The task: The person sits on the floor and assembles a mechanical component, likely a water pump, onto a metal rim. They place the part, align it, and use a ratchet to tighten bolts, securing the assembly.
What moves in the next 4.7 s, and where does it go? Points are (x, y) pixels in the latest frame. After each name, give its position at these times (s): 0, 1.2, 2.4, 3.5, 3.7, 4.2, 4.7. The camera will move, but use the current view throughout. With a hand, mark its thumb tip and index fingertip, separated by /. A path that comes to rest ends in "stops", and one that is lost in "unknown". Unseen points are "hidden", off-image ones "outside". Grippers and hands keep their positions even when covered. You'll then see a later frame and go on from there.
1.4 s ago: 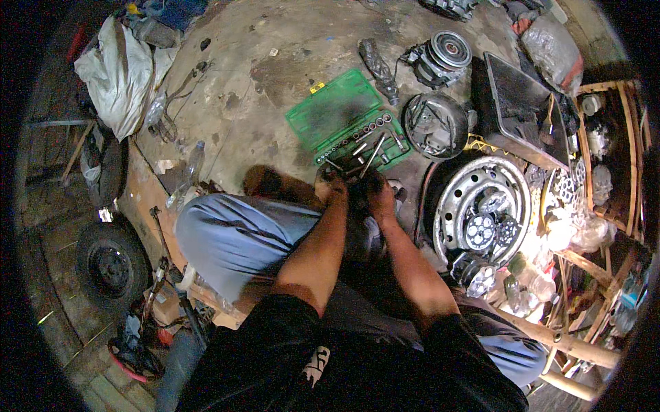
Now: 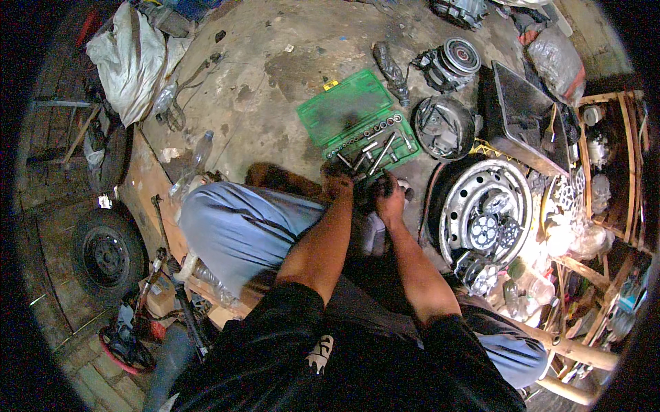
long chrome socket: hidden hidden (529, 265) (551, 307) (560, 299) (549, 283) (405, 201)
small steel socket bit: hidden (320, 140) (516, 251) (548, 295) (558, 290) (492, 234) (359, 192)
left hand: (335, 165)/(335, 158) (310, 142)/(303, 139) (522, 261)/(531, 244) (546, 306)/(554, 292) (553, 301)/(560, 284) (497, 230)/(494, 223) (365, 198)/(356, 191)
right hand: (381, 188)/(385, 170) (392, 193)/(391, 188) (533, 277)/(537, 265) (547, 320)/(553, 317) (556, 312)/(566, 297) (560, 293)/(558, 284) (418, 206)/(416, 203)

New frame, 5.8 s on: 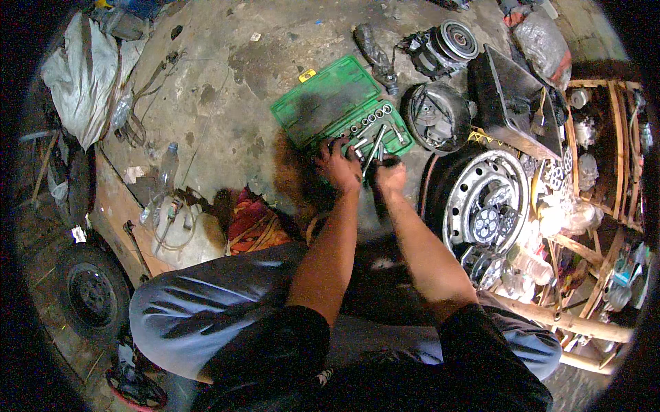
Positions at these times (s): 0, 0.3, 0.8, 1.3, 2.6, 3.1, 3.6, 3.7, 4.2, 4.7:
long chrome socket: (389, 162) (386, 163) (396, 159) (407, 165) (398, 156) (487, 192) (583, 315) (586, 331) (576, 350) (536, 304)
short steel tool bit: hidden hidden hidden hidden hidden (335, 104) (581, 317) (578, 341) (581, 347) hidden
left hand: (353, 147)/(344, 139) (352, 155)/(339, 149) (338, 152)/(334, 150) (372, 172)/(362, 161) (292, 156)/(315, 154) (330, 102)/(350, 103) (583, 321)/(583, 302) (577, 349)/(585, 327) (578, 353)/(588, 339) (531, 294)/(529, 277)
right hand: (375, 162)/(384, 159) (371, 163)/(382, 159) (376, 160)/(378, 160) (404, 163)/(401, 162) (399, 162)/(406, 143) (487, 208)/(487, 175) (580, 331)/(596, 295) (583, 345)/(601, 312) (573, 351)/(583, 337) (542, 304)/(538, 294)

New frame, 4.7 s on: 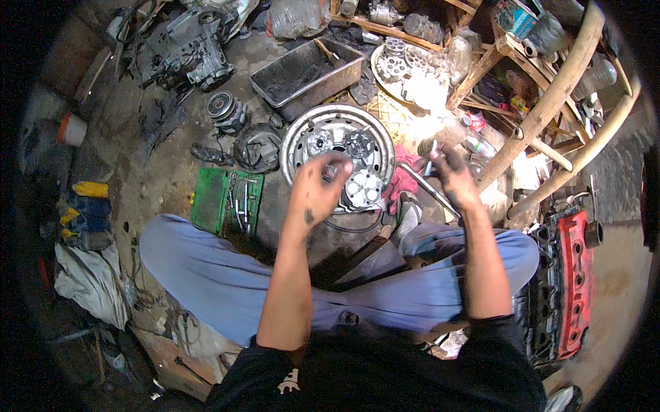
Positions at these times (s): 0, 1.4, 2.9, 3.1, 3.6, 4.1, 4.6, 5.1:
aluminium pump body with round pistons: (363, 191) (363, 191) (363, 191) (363, 191) (363, 191) (364, 190) (310, 172) (292, 183)
long chrome socket: (431, 158) (367, 178) (259, 202) hidden hidden hidden hidden hidden
left hand: (353, 167)/(344, 159) (366, 191)/(354, 171) (269, 227)/(263, 228) (266, 218)/(266, 220) (335, 177)/(343, 188) (350, 175)/(344, 181) (286, 164)/(299, 163) (266, 179)/(282, 175)
right hand: (428, 151)/(426, 151) (379, 173)/(380, 169) (261, 207)/(262, 205) (275, 186)/(274, 180) (395, 164)/(399, 168) (396, 168)/(384, 180) (405, 141)/(395, 150) (362, 176)/(373, 173)

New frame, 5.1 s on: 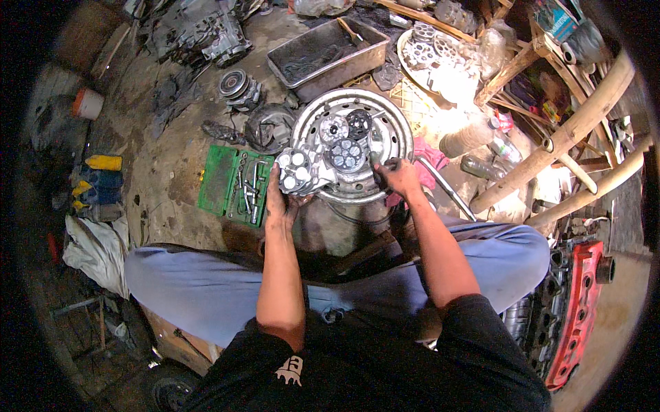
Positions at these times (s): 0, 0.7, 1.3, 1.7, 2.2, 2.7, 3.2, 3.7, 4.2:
aluminium pump body with round pistons: (299, 171) (291, 175) (291, 174) (297, 170) (300, 170) (302, 172) (297, 173) (298, 169) (312, 169)
ratchet wrench with dark handle: (375, 164) (375, 142) (384, 150) (384, 150) (391, 153) (398, 145) (397, 147) (432, 130) (401, 136)
round grey valve plate: (346, 156) (346, 156) (352, 154) (374, 159) (371, 158) stops
left hand: (273, 164)/(291, 160) (266, 170)/(281, 166) (266, 170)/(280, 165) (271, 167)/(285, 160) (275, 166)/(289, 159) (279, 166)/(293, 160) (273, 168)/(288, 163) (274, 164)/(289, 157) (288, 163)/(300, 159)
right hand: (377, 167)/(389, 165) (379, 153)/(399, 142) (357, 162)/(369, 158) (384, 162)/(389, 158) (386, 159)/(391, 156) (400, 146)/(405, 140) (398, 150)/(403, 141) (441, 127)/(443, 119) (412, 112)/(404, 130)

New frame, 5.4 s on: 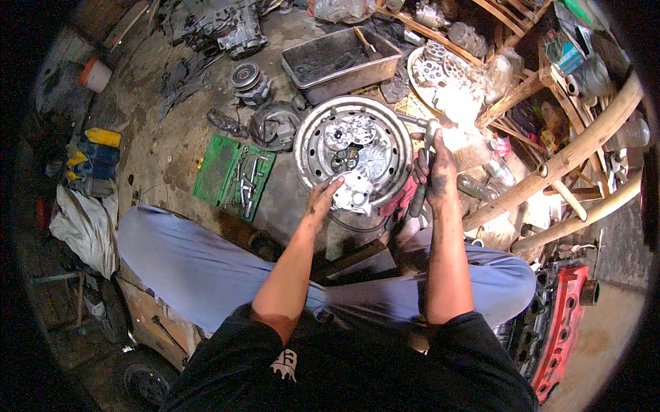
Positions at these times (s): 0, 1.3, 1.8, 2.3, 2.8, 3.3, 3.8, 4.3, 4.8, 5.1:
aluminium pump body with round pistons: (352, 192) (361, 191) (357, 191) (358, 192) (359, 191) (365, 189) (362, 188) (363, 182) (361, 186) (359, 187)
ratchet wrench with dark handle: (424, 169) (403, 196) (402, 215) (384, 222) (405, 200) (405, 197) (399, 194) stops
left hand: (342, 179)/(340, 182) (351, 175)/(354, 168) (331, 173)/(357, 173) (334, 173)/(356, 172) (342, 172)/(352, 174) (381, 189)/(371, 165) (370, 175)/(368, 167) (376, 196)/(357, 163) (370, 201)/(348, 158) (367, 204)/(352, 163)
right hand: (443, 130)/(414, 138) (390, 178)/(398, 174) (389, 185)/(397, 187) (387, 186)/(381, 194) (387, 175)/(388, 179) (383, 177)/(389, 177) (391, 206)/(393, 183) (394, 201)/(391, 176) (391, 202)/(393, 177) (382, 204)/(386, 191)

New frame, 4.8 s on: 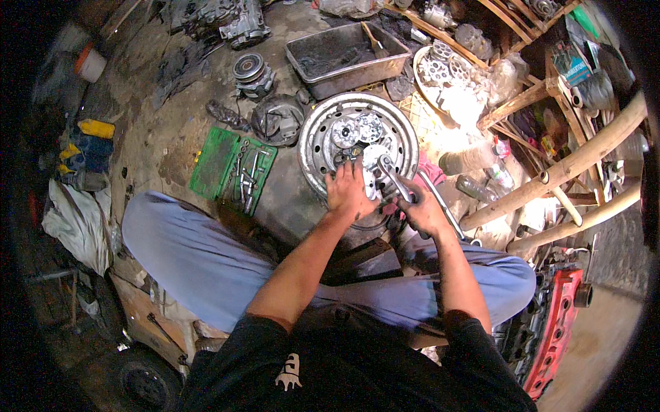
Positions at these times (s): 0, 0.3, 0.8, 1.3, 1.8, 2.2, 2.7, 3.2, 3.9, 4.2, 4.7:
aluminium pump body with round pistons: (367, 184) (365, 185) (365, 188) (366, 191) (372, 196) (372, 200) (373, 199) (370, 193) (352, 188) (349, 185) (346, 186)
ratchet wrench with dark handle: (405, 193) (401, 194) (388, 215) (395, 210) (404, 214) (407, 220) (412, 214) (409, 205) (431, 202) (427, 195) (433, 192)
left hand: (376, 200)/(355, 156) (373, 203)/(359, 160) (370, 206)/(364, 168) (368, 209)/(369, 171) (373, 211)/(377, 177) (372, 214)/(378, 178) (374, 214)/(377, 175) (375, 208)/(372, 168) (355, 205)/(355, 152) (352, 205)/(347, 153) (350, 180)/(342, 155)
right hand: (398, 202)/(401, 177) (390, 204)/(394, 191) (384, 213)/(380, 205) (392, 209)/(386, 220) (393, 232)/(401, 224) (400, 237)/(400, 226) (406, 231)/(405, 218) (404, 216)/(404, 211) (429, 199)/(433, 202) (422, 193)/(428, 197) (426, 189)/(431, 197)

